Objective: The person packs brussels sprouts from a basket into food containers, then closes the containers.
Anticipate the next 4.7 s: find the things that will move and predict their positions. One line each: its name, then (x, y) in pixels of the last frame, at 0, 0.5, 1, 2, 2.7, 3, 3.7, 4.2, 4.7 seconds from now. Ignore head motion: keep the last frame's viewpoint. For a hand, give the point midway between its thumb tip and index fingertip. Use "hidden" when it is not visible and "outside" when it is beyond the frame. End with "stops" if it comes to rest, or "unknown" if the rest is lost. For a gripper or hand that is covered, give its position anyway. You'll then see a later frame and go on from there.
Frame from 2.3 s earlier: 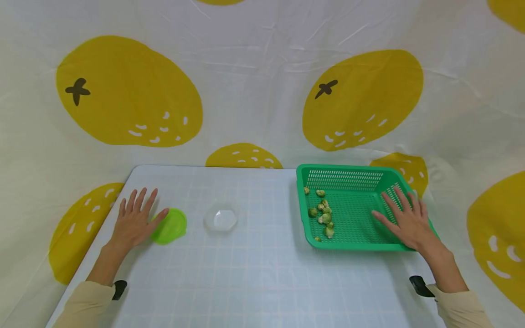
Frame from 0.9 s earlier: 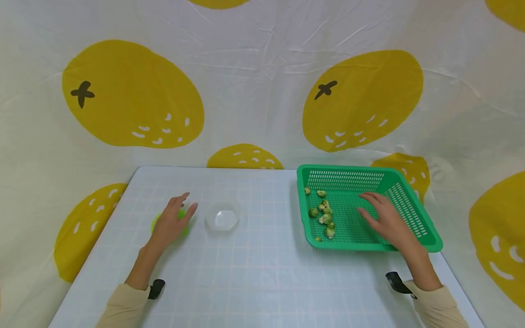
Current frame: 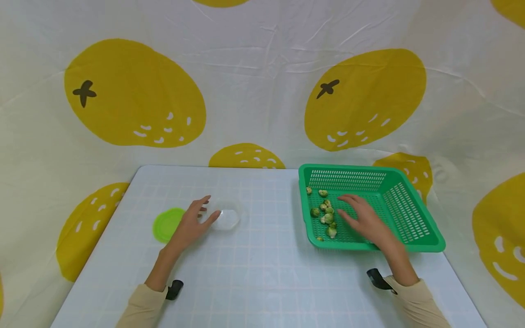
pale green brussels sprout: (327, 218) (327, 218) (327, 218) (326, 218) (327, 217) (327, 213) (325, 202) (322, 195) (313, 194)
left hand: (212, 207) (219, 211) stops
right hand: (339, 207) (329, 213) (328, 218) (328, 221) (329, 219) (330, 216) (328, 205) (326, 199) (316, 197)

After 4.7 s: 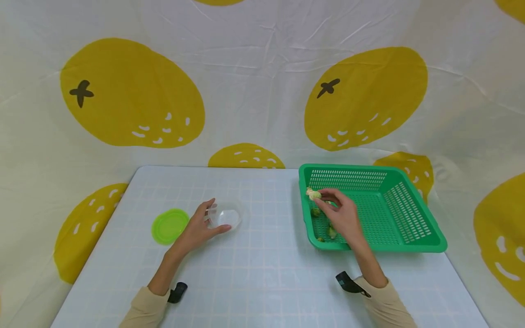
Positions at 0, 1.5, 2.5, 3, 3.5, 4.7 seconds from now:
pale green brussels sprout: (313, 194) (265, 197) (239, 201) (230, 204) (224, 207) (219, 215)
right hand: (317, 197) (266, 199) (240, 203) (230, 206) (222, 209) (217, 218)

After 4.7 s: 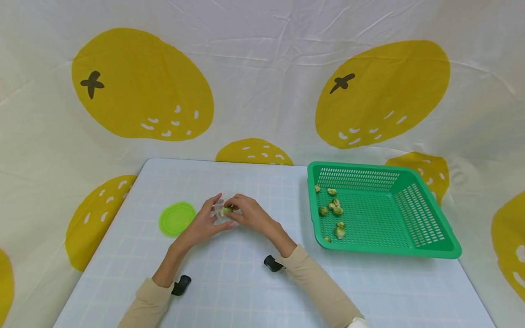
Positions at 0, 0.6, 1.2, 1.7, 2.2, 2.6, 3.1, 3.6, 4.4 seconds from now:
right hand: (223, 213) (225, 215) (225, 216) (229, 215) (237, 215) (248, 209) (268, 201) (290, 196) (321, 202)

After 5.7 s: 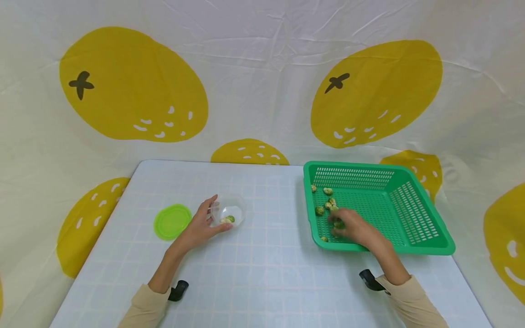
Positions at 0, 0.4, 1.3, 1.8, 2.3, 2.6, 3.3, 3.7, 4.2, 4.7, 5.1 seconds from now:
green brussels sprout: (336, 232) (334, 231) (329, 219) (325, 208) (319, 199) (313, 197) (285, 196) (268, 197) (251, 199) (238, 201) (232, 204)
right hand: (330, 231) (331, 234) (327, 221) (325, 209) (320, 201) (312, 199) (283, 198) (266, 197) (249, 201) (236, 203) (229, 206)

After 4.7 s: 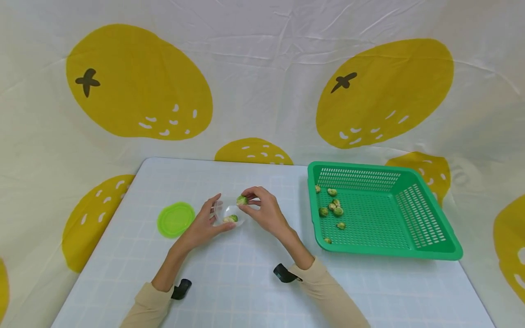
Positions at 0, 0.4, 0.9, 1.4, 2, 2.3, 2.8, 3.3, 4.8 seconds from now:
green brussels sprout: (241, 200) (235, 203) (229, 206) (226, 208) (226, 210) stops
right hand: (239, 202) (232, 205) (226, 207) (222, 209) (222, 212) (221, 212) (221, 212) (227, 213) (274, 195)

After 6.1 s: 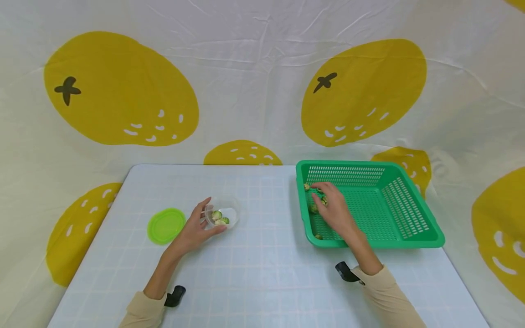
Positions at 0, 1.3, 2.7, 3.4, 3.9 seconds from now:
right hand: (311, 192) (324, 209) (324, 212) (323, 206) (320, 197)

